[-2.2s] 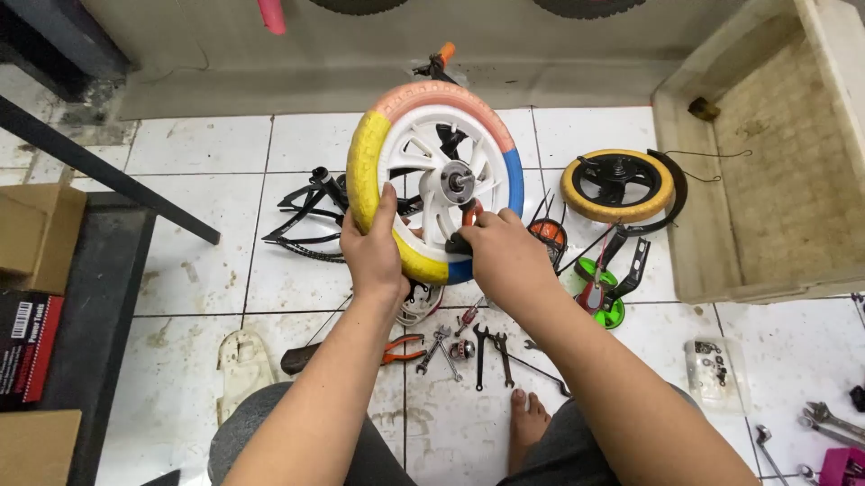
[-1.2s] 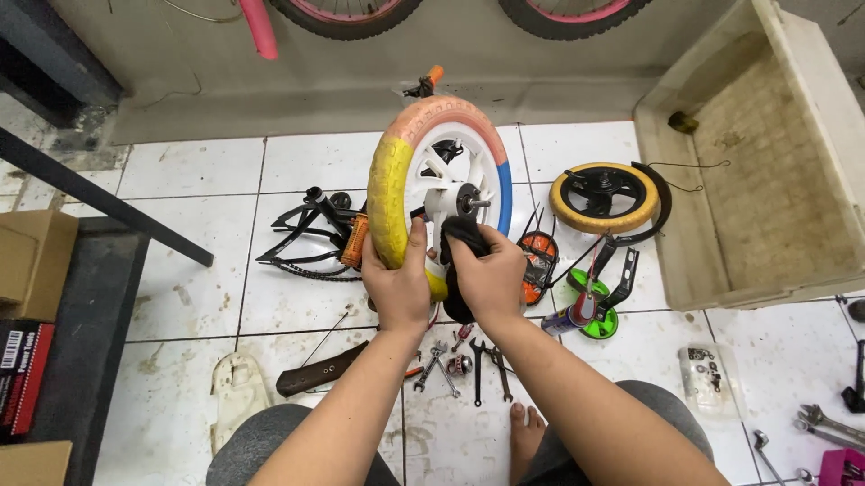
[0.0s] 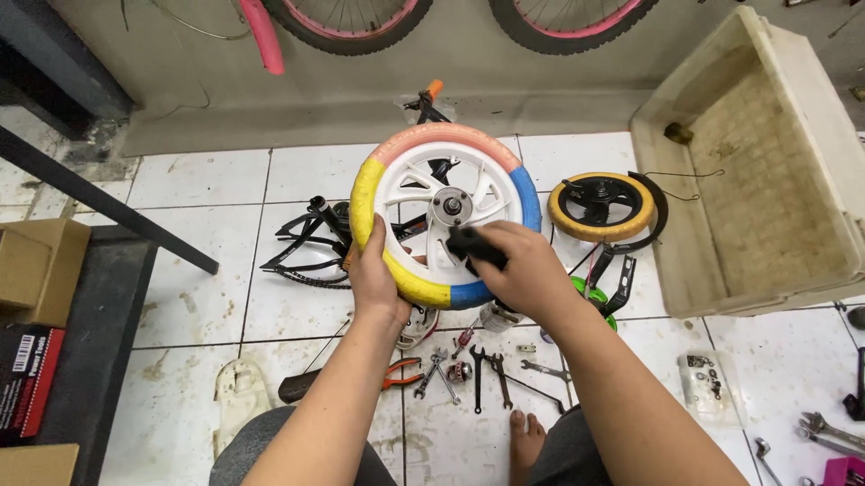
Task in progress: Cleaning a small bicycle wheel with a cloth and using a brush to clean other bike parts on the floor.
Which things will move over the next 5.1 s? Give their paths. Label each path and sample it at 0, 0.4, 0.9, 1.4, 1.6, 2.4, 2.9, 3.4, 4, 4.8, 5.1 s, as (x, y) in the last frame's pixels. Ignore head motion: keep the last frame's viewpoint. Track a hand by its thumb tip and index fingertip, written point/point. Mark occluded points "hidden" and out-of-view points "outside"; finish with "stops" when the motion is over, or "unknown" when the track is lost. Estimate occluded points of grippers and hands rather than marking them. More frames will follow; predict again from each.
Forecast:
white wheel with yellow, pink and blue tire: (446, 213) (437, 211) (425, 211) (434, 210) (435, 212) (425, 212) (421, 208) (424, 209) (416, 201) (406, 204) (409, 215)
black cloth: (476, 247) (467, 269) (446, 276) (483, 260) (490, 248) (466, 273) (457, 267) (448, 269) (515, 273) (454, 238) (450, 267)
left hand: (374, 206)/(381, 220) (375, 205)/(374, 221) (379, 205)/(372, 219) (390, 205)/(382, 217) (391, 206)/(382, 218) (375, 209)/(368, 222) (387, 213)/(376, 224) (404, 222)/(390, 229) (374, 215)/(364, 224) (369, 213)/(350, 219) (375, 215)/(353, 221)
right hand: (472, 257)/(469, 238) (484, 283)/(470, 274) (472, 287)/(458, 272) (510, 276)/(496, 265) (484, 263)/(492, 237) (454, 287)/(449, 273) (457, 289)/(457, 273) (459, 279)/(457, 272) (492, 237)/(491, 231) (478, 264)/(458, 240) (446, 277)/(443, 264)

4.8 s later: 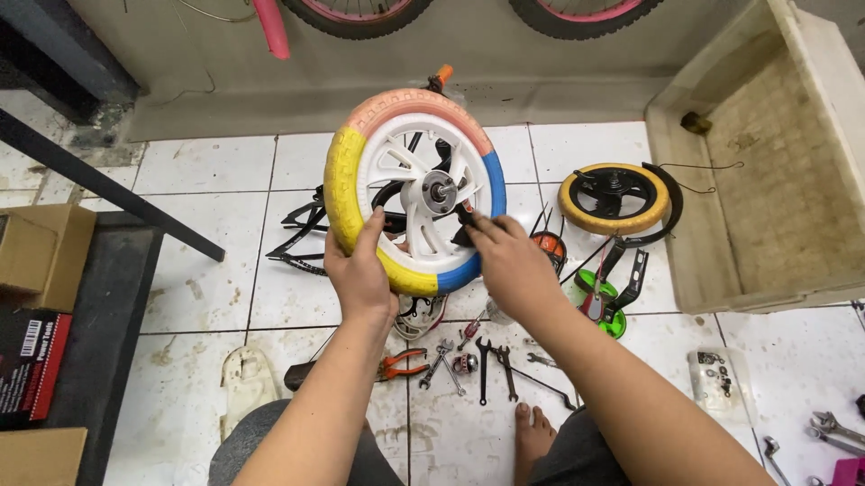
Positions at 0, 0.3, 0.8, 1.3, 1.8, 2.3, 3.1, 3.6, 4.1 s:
white wheel with yellow, pink and blue tire: (416, 192) (419, 203) (429, 206) (447, 220) (444, 218) (446, 221) (447, 223) (454, 234) (450, 234)
black cloth: (465, 227) (460, 257) (514, 218) (538, 180) (574, 159) (502, 199) (511, 197) (515, 206) (513, 213)
left hand: (378, 200)/(358, 206) (385, 202)/(361, 208) (389, 201)/(366, 206) (411, 206)/(389, 210) (402, 205)/(383, 212) (393, 202)/(383, 215) (394, 203)/(384, 214) (408, 201)/(393, 215) (404, 205)/(387, 215)
right hand: (489, 255)/(469, 230) (455, 267)/(453, 253) (531, 197)/(509, 188) (583, 148)/(576, 138) (627, 146)/(631, 125) (506, 216)/(498, 203) (508, 205)/(509, 198) (518, 211)/(517, 201) (514, 218)/(514, 188)

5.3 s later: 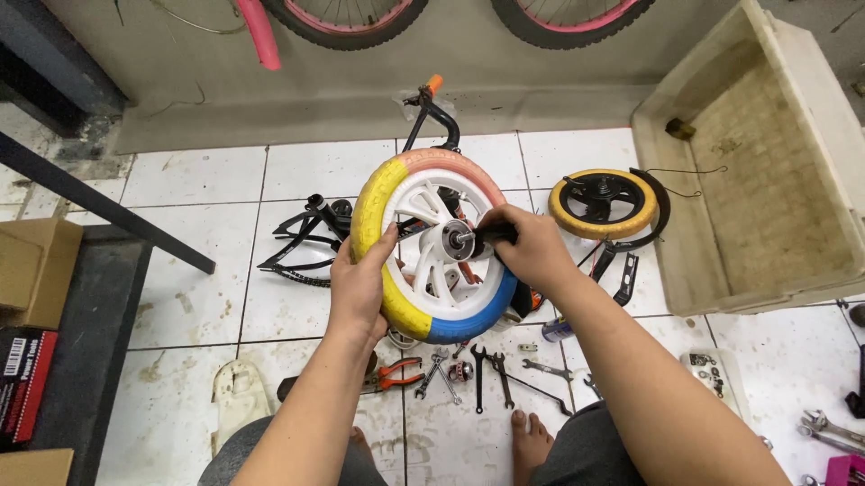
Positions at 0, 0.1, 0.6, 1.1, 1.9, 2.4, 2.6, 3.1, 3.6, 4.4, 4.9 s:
white wheel with yellow, pink and blue tire: (437, 244) (433, 244) (432, 242) (429, 245) (428, 239) (443, 239) (438, 235) (453, 248) (467, 274) (465, 253) (458, 238)
black cloth: (495, 235) (491, 240) (490, 257) (476, 257) (504, 250) (515, 207) (545, 201) (503, 199) (516, 239) (530, 250) (530, 246)
left hand: (399, 220)/(383, 230) (395, 221)/(380, 229) (395, 221)/(375, 230) (396, 222)/(376, 230) (399, 236)/(370, 232) (415, 251)/(386, 231) (403, 246)/(376, 229) (421, 251)/(399, 234) (423, 266)/(406, 246) (418, 230)/(386, 221) (420, 230)/(372, 218)
right hand: (494, 240)/(482, 221) (484, 247)/(476, 229) (473, 247)/(474, 233) (481, 259)/(466, 248) (500, 231)/(493, 218) (520, 188)/(525, 184) (569, 166)/(574, 173) (504, 194)/(507, 177) (495, 205)/(524, 202) (517, 193)/(526, 178) (550, 181)/(539, 192)

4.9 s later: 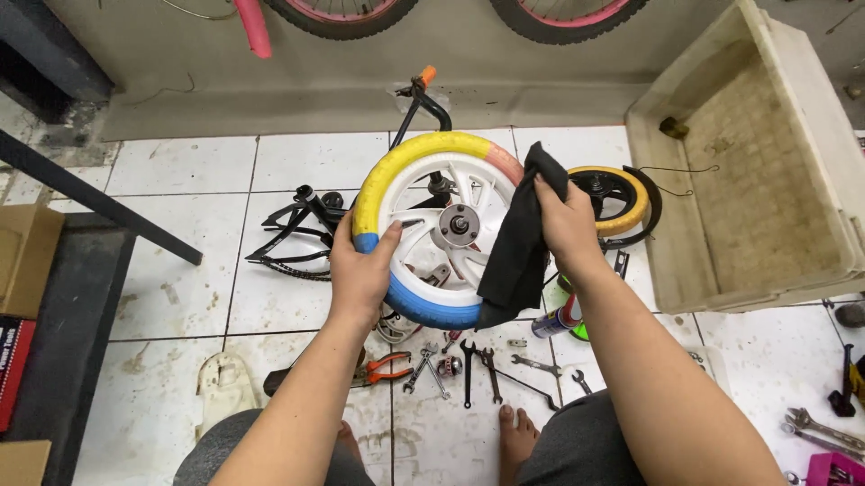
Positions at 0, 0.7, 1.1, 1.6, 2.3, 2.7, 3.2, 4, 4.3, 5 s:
white wheel with yellow, pink and blue tire: (447, 231) (469, 267) (458, 260) (454, 268) (435, 262) (446, 266) (456, 266) (433, 236) (450, 216) (458, 200)
black cloth: (520, 240) (500, 235) (429, 237) (437, 226) (418, 257) (500, 215) (439, 214) (557, 190) (582, 178) (452, 239)
left hand: (408, 221)/(360, 208) (437, 234)/(398, 217) (417, 220)/(385, 210) (427, 229)/(390, 212) (400, 220)/(364, 210) (423, 235)/(387, 210) (423, 242)/(395, 207) (389, 231)/(351, 198) (368, 217)/(349, 190) (368, 216)/(364, 199)
right hand: (541, 174)/(530, 186) (469, 211)/(482, 187) (440, 263)/(431, 255) (436, 250)/(437, 248) (414, 284)/(410, 282) (514, 183)/(498, 171) (446, 246)/(447, 208) (532, 177)/(533, 163) (541, 184)/(535, 173) (551, 229)/(533, 222)

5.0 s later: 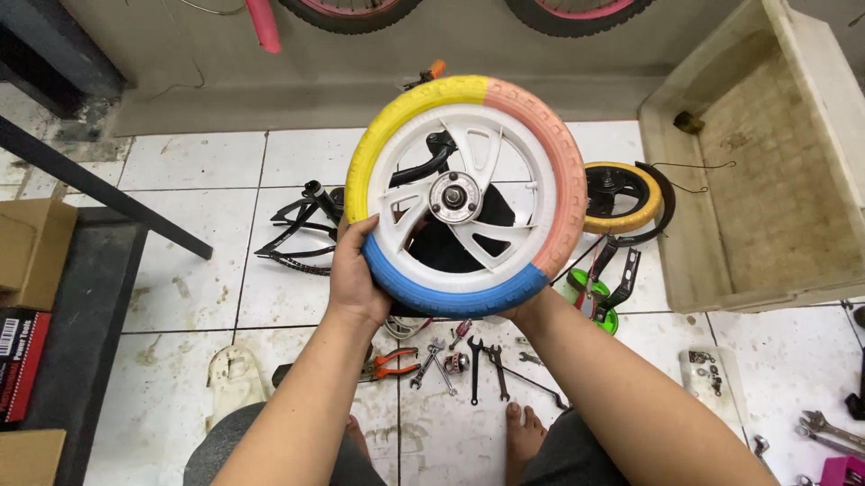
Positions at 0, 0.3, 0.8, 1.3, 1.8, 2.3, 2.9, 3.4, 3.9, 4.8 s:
white wheel with yellow, pink and blue tire: (465, 197) (470, 197) (469, 207) (452, 183) (461, 190) (467, 175) (472, 168) (477, 170) (467, 185) (440, 189)
black cloth: (459, 236) (469, 240) (468, 236) (457, 217) (449, 233) (430, 223) (377, 270) (373, 256) (425, 242) (413, 244)
left hand: (374, 214)/(371, 197) (385, 221)/(396, 213) (395, 222)/(371, 184) (314, 205)/(362, 184) (336, 201)/(372, 191) (339, 189)/(398, 187) (345, 194)/(390, 195) (359, 197)/(367, 211) (468, 267)/(456, 248) (496, 276)/(486, 254)
right hand: (560, 226)/(542, 219) (554, 201)/(526, 196) (561, 191)/(513, 190) (528, 214)/(512, 202) (549, 223)/(525, 198) (556, 203)/(532, 167) (559, 200)/(545, 170) (553, 201)/(548, 181) (527, 210)/(529, 195) (501, 220)/(506, 203)

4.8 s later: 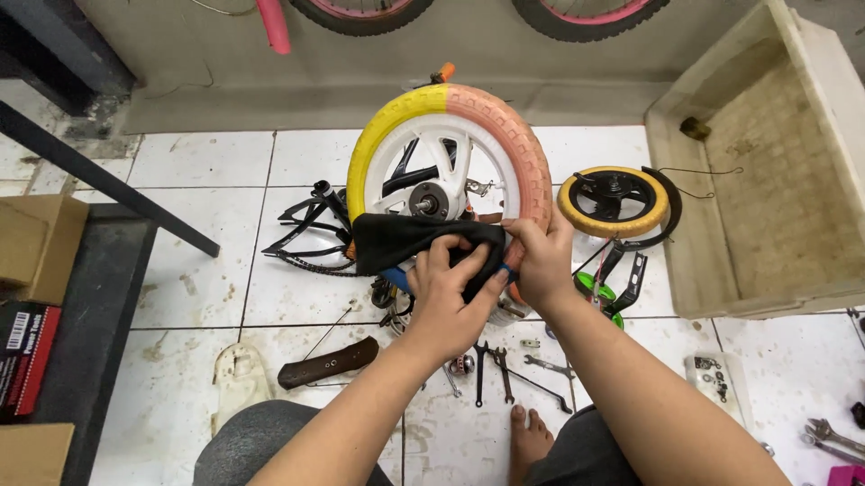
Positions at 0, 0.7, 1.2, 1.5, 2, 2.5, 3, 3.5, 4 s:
white wheel with yellow, pink and blue tire: (449, 189) (463, 188) (457, 187) (462, 188) (439, 208) (442, 213) (434, 220) (429, 221) (427, 229)
black cloth: (422, 243) (430, 242) (415, 236) (415, 234) (418, 253) (417, 257) (405, 272) (402, 277) (394, 281)
left hand: (504, 276)/(494, 254) (469, 286)/(473, 275) (438, 269)/(446, 258) (414, 240)/(420, 237) (476, 280)/(475, 266) (467, 289)/(467, 271) (479, 283)/(472, 267) (469, 280)/(467, 268) (460, 290)/(465, 277)
right hand: (509, 221)/(515, 204) (525, 218)/(530, 205) (522, 215)/(526, 201) (538, 208)/(533, 195) (510, 220)/(505, 209) (513, 220)/(509, 212) (496, 228)/(493, 212) (496, 228)/(492, 210) (490, 232)/(488, 216)

